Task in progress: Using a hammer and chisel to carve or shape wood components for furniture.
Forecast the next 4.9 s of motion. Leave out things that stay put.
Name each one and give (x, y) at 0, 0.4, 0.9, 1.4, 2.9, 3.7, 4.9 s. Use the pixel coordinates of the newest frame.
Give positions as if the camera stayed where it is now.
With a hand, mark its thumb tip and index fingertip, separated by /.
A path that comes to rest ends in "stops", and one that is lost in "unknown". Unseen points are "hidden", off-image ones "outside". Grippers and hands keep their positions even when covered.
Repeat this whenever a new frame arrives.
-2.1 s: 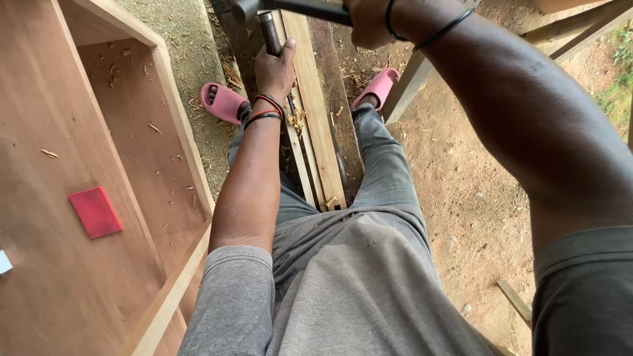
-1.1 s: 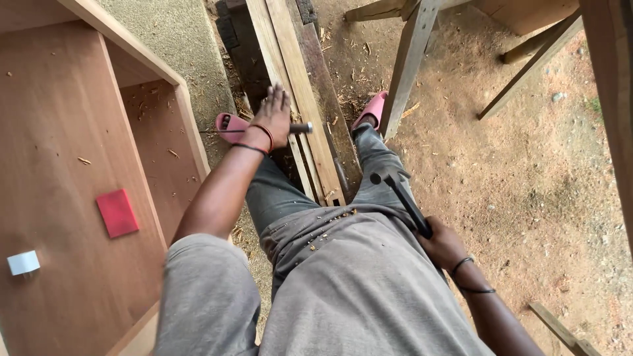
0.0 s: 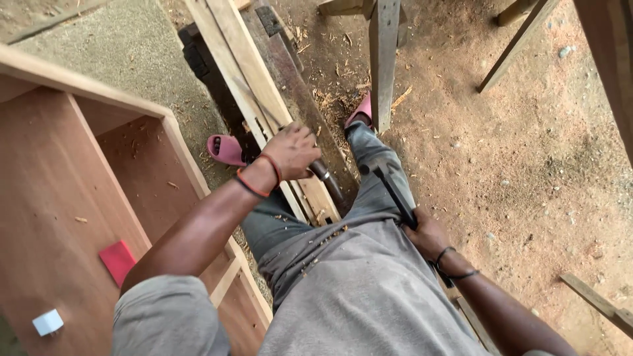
claw hammer with black handle: (394, 193) (404, 197) (403, 192) (403, 193) (417, 181) (420, 182) (423, 180)
narrow chisel with dark metal-ringed handle: (285, 124) (278, 61) (275, 67) (275, 67) (275, 67) hidden hidden
chisel with worn wooden handle: (336, 194) (336, 194) (336, 194) (336, 194) hidden hidden (353, 139)
left hand: (312, 170)/(306, 158) (312, 123)/(299, 94) (293, 111)/(299, 87) (327, 126)/(320, 104) (356, 187)/(353, 172) (348, 175)/(347, 169) (347, 147)/(357, 140)
right hand: (399, 223)/(410, 224) (407, 224)/(417, 225) (407, 216)/(417, 217) (405, 215)/(415, 214) (418, 213)/(425, 211) stops

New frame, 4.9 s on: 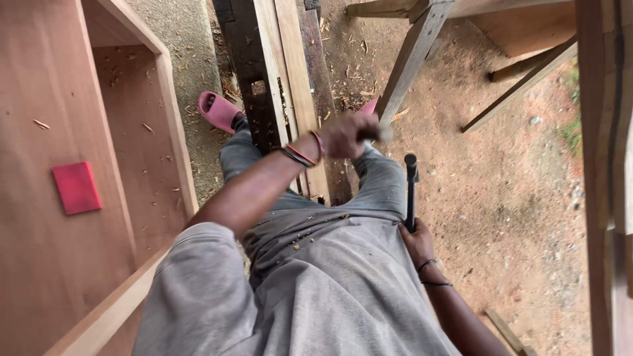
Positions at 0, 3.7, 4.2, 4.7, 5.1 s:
claw hammer with black handle: (410, 196) (392, 185) (387, 145) (332, 69) (364, 66)
chisel with worn wooden handle: (374, 133) hidden hidden (267, 44) (272, 40)
right hand: (400, 223)/(404, 224) (390, 211)/(397, 210) (382, 179)/(393, 170) (340, 113)/(356, 64) (350, 108)/(380, 58)

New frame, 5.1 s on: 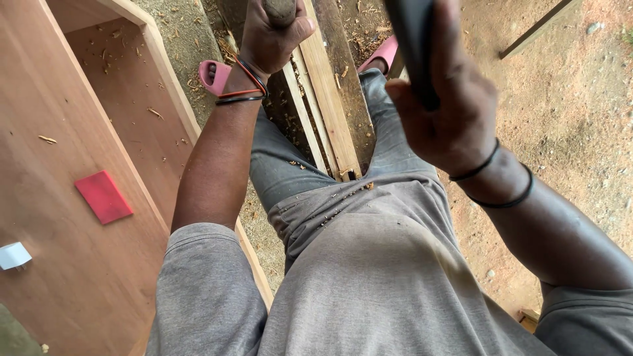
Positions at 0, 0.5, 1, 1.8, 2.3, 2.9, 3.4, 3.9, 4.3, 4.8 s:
claw hammer with black handle: (413, 40) (371, 28) (336, 45) (376, 57) (407, 67) (408, 71) (403, 66) (375, 63) (353, 65) (408, 52)
chisel with worn wooden handle: (280, 14) (279, 18) (278, 21) (283, 6) (291, 14) (293, 16) (292, 16) (288, 15) (288, 20) (289, 25)
left hand: (312, 21)/(298, 24) (310, 29)/(301, 27) (307, 32)/(306, 18) (303, 13)/(299, 12) (318, 32)/(311, 32) (319, 38)/(310, 39) (318, 38)/(312, 39) (317, 45)/(300, 19) (318, 47)/(310, 35) (316, 43)/(306, 43)
right hand: (394, 91)/(443, 30) (381, 103)/(401, 45) (363, 118)/(367, 60) (384, 135)/(403, 83) (403, 136)/(431, 85) (402, 136)/(429, 86) (400, 136)/(425, 84) (382, 137)/(402, 82) (371, 134)/(381, 80) (377, 116)/(429, 78)

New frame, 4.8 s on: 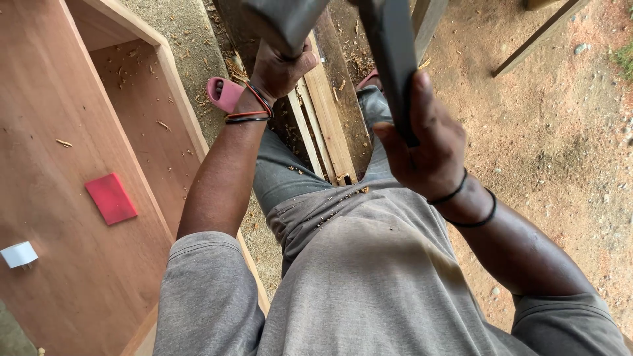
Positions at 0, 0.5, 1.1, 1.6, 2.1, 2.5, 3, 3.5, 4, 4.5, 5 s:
claw hammer with black handle: (394, 59) (349, 56) (334, 68) (329, 76) (391, 92) (408, 91) (407, 93) (406, 93) (406, 92) (404, 93) (398, 89)
chisel with worn wooden handle: (290, 41) (291, 46) (287, 50) (288, 55) (280, 31) (288, 37) (293, 44) (299, 46) (298, 45) (293, 45) (297, 54)
right hand: (370, 120)/(412, 80) (367, 132)/(381, 78) (361, 132)/(365, 78) (354, 138)/(352, 93) (394, 156)/(411, 114) (404, 151)/(425, 108) (404, 152)/(425, 109) (404, 150)/(423, 107) (403, 150)/(422, 107) stops

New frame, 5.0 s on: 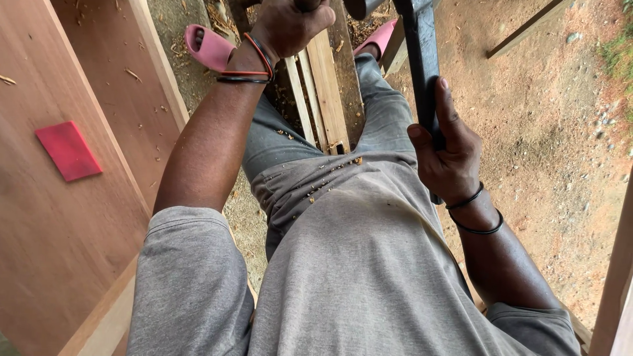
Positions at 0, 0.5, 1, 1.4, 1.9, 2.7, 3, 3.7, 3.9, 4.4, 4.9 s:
claw hammer with black handle: (423, 61) (409, 64) (399, 64) (372, 62) (394, 56) (369, 53) (397, 52) (423, 53) (372, 42) (457, 44) (393, 95)
chisel with worn wooden handle: (308, 4) (310, 17) (312, 23) (311, 24) (306, 18) (307, 14) (306, 9) (309, 8) (306, 12) (311, 40) (316, 66)
left hand: (331, 15)/(319, 19) (334, 18)/(326, 25) (334, 24)/(327, 31) (338, 29)/(329, 37) (333, 25)/(321, 31) (333, 29)/(333, 26) (330, 29)/(327, 25) (331, 31)/(321, 27) (330, 32)/(323, 27) (329, 33)/(319, 30) (328, 55)/(319, 58)
right hand: (412, 127)/(444, 85) (401, 124)/(431, 82) (392, 124)/(420, 78) (376, 126)/(399, 76) (385, 122)/(420, 74) (380, 120)/(397, 70) (387, 126)/(427, 78) (399, 125)/(460, 79) (381, 116)/(404, 64) (409, 115)/(487, 70) (393, 147)/(416, 111)

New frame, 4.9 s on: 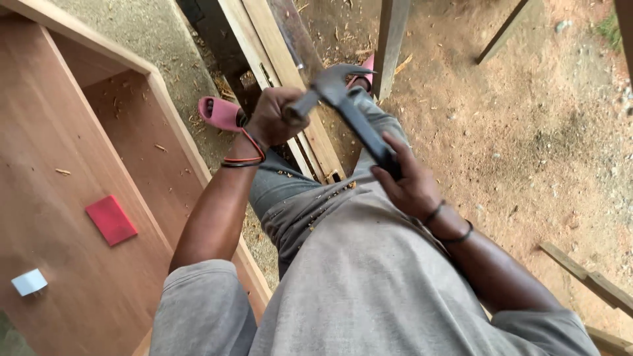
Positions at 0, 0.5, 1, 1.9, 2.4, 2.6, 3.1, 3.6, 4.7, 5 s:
claw hammer with black handle: (362, 125) (386, 168) (388, 159) (386, 133) (333, 109) (337, 93) (338, 125) (400, 166) (396, 161) (374, 120)
chisel with worn wooden handle: (294, 115) (299, 60) (288, 70) (285, 74) (279, 77) (277, 78) (275, 70) (273, 61) (281, 63) (281, 64)
left hand: (302, 104)/(295, 107) (320, 73)/(310, 77) (310, 82)/(302, 85) (306, 84)/(299, 86) (304, 84)/(300, 76) (305, 89)/(302, 77) (309, 103)/(308, 99) (302, 76)/(295, 77) stops
right hand: (375, 169)/(387, 133) (401, 197)/(408, 175) (401, 194)/(408, 171) (396, 174)/(407, 150) (360, 155)/(368, 118) (366, 154)/(379, 108) (365, 175)/(370, 141) (411, 205)/(419, 180) (406, 198)/(414, 174) (387, 168)/(395, 137)

